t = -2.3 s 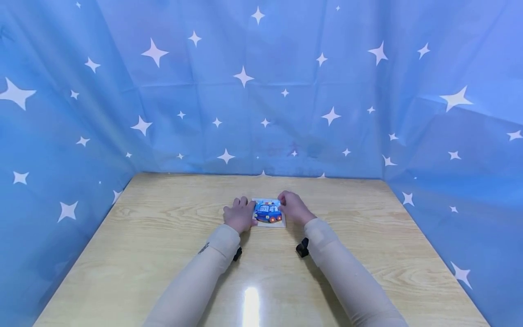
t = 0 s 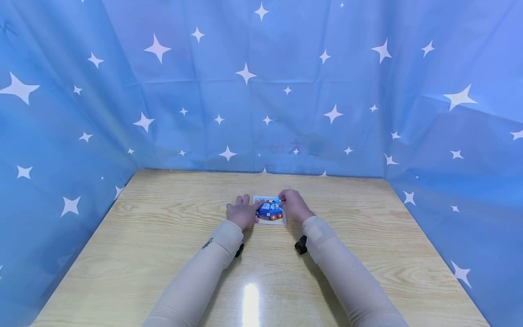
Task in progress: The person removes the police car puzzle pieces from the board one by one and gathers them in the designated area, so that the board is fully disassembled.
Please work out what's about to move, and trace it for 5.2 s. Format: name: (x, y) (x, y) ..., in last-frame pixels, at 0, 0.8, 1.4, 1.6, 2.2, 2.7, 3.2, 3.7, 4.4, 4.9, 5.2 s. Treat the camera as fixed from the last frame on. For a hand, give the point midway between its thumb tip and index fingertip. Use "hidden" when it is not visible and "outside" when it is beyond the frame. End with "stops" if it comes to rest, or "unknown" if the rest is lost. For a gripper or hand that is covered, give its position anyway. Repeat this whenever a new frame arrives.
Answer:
light blue corner puzzle piece: (278, 201) (278, 201) (284, 200) (288, 200) (307, 201) (325, 203) (339, 205) (344, 207) stops
right hand: (285, 201) (286, 201) (293, 201) (297, 201) (317, 201) (334, 203) (350, 205) (353, 206) (353, 206) (353, 205) (347, 200)

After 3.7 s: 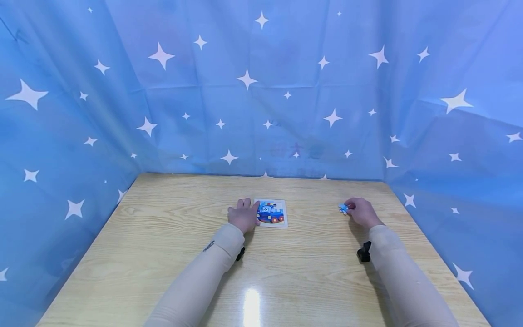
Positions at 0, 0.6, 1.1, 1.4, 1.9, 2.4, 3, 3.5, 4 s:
right hand: (354, 209) (354, 208) (353, 208) (347, 202) (307, 199) (285, 203) (279, 203) stops

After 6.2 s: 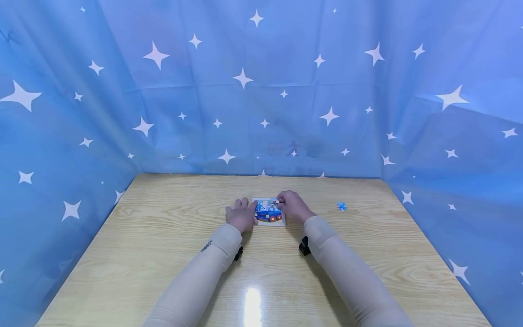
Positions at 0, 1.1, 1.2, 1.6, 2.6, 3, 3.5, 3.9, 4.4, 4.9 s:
puzzle piece with police siren: (273, 203) (298, 203) (300, 203) (310, 203) (323, 204) stops
right hand: (283, 202) (308, 204) (310, 204) (319, 204) (333, 205) (337, 203) (334, 205) (321, 199) (281, 204) (270, 206)

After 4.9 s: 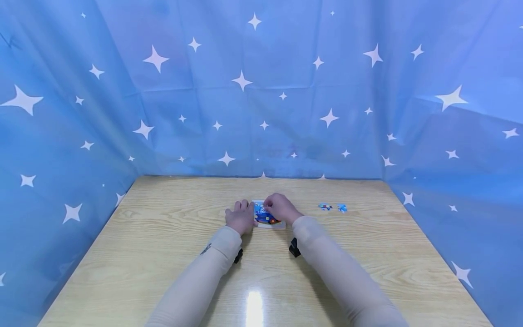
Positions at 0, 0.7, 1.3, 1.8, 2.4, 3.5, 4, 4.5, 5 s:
light blue patterned corner puzzle piece: (259, 205) (259, 205) (259, 204) (259, 204) (262, 205) (275, 206) (285, 206) (293, 206) (299, 206)
right hand: (270, 208) (269, 208) (266, 204) (266, 205) (269, 205) (283, 206) (293, 207) (302, 207) (308, 207)

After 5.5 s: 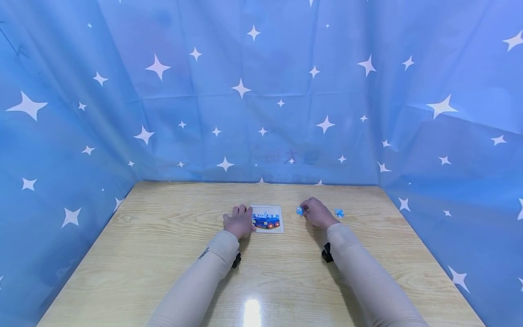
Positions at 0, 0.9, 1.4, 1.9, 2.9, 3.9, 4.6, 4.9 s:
right hand: (309, 211) (307, 209) (287, 218) (284, 220) stops

